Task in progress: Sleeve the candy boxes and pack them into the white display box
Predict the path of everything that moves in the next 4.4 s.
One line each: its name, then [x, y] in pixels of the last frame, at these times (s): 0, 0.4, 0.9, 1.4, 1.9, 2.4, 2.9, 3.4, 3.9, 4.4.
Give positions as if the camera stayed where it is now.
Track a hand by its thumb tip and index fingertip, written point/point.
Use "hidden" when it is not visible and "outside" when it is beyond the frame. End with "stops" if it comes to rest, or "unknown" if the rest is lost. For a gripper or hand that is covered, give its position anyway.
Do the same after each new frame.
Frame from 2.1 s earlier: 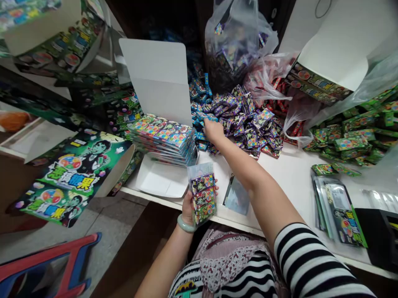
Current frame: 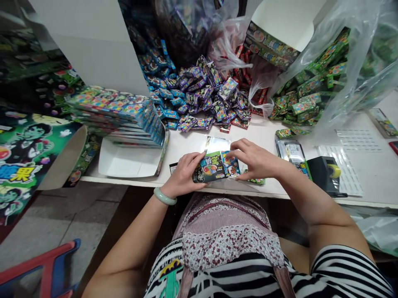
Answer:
printed plastic candy sleeve: [209, 167] [206, 169] [207, 161] [212, 190] [207, 190] [205, 193] [203, 193] [204, 189] [208, 188] [209, 193]
small blue candy box: [231, 165] [227, 165] [217, 152] [210, 169] [205, 167] [202, 169] [202, 172] hidden hidden hidden
left hand: [206, 182]/[206, 153] [204, 183]/[203, 155] [213, 177]/[197, 151] [208, 185]/[198, 168] [198, 183]/[191, 168] [195, 172]/[195, 172] [192, 177]/[196, 178] [192, 170]/[190, 169] [196, 169]/[194, 167] [202, 170]/[201, 171]
right hand: [235, 178]/[225, 160] [233, 178]/[222, 161] [218, 166]/[218, 153] [219, 175]/[211, 170] [215, 171]/[213, 162] [210, 172]/[212, 171] [208, 177]/[210, 175] [258, 153]/[254, 150] [262, 164]/[263, 165] [205, 167]/[208, 169]

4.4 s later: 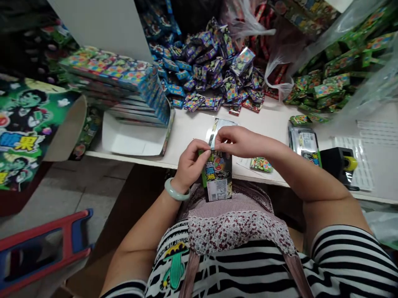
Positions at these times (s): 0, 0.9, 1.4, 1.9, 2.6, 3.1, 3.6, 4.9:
printed plastic candy sleeve: [218, 175] [210, 174] [117, 61] [103, 62] hidden hidden hidden hidden
stack of sleeved candy packs: [121, 84] [121, 84] [121, 84] [113, 91] [116, 127] [119, 123] [118, 126] [116, 121]
left hand: [211, 151]/[210, 152] [201, 171]/[203, 160] [94, 65]/[109, 52] unknown
right hand: [214, 148]/[218, 150] [211, 147]/[212, 144] [165, 80]/[172, 97] [122, 67]/[139, 86] [143, 149]/[149, 110] [150, 151]/[151, 119] [159, 146]/[144, 137] [131, 101]/[130, 96]

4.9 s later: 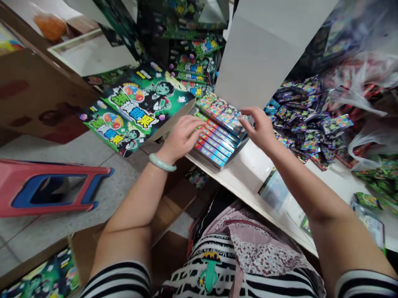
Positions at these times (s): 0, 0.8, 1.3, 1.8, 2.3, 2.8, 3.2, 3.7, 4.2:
stack of sleeved candy packs: [216, 132] [218, 138] [218, 140] [219, 141] [218, 138] [219, 137] [218, 134] [218, 137] [216, 137]
left hand: [201, 132]/[207, 126] [213, 129]/[210, 129] [214, 129]/[211, 130] [214, 129]/[211, 131] [214, 129]/[211, 130] [213, 129]/[210, 131] [214, 130]/[213, 129] [213, 129]/[211, 131] [209, 126]/[208, 129]

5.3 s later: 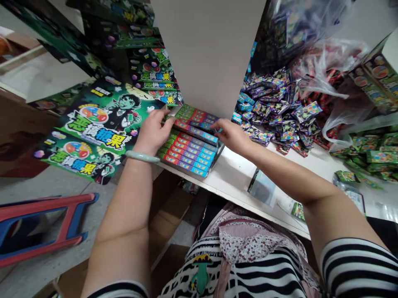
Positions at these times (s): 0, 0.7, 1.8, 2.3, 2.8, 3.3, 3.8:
stack of sleeved candy packs: [192, 142] [199, 141] [199, 141] [204, 143] stops
white display box with green printed lid: [193, 142] [193, 142] [199, 140] [205, 143] stops
left hand: [174, 119]/[173, 113] [185, 128]/[184, 113] [192, 165]/[185, 146] [209, 165]/[206, 146] [193, 168]/[197, 158] [205, 171]/[202, 163] [212, 155]/[204, 141]
right hand: [218, 135]/[210, 130] [211, 148]/[207, 135] [222, 137]/[216, 131] [214, 141]/[212, 129] [216, 140]/[213, 129] stops

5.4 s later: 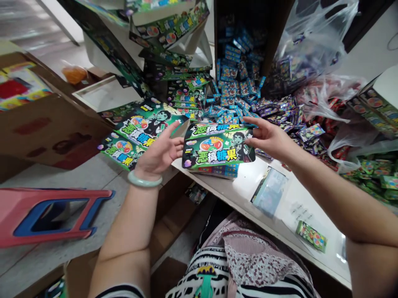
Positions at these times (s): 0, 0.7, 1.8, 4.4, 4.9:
right hand: [242, 141]/[237, 121] [235, 167]/[232, 151] [238, 178]/[232, 167] outside outside

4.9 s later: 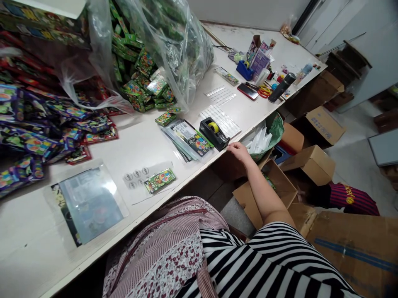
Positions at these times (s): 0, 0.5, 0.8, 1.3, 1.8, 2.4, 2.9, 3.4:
right hand: [228, 147]/[230, 150] [144, 188]/[142, 193] unknown

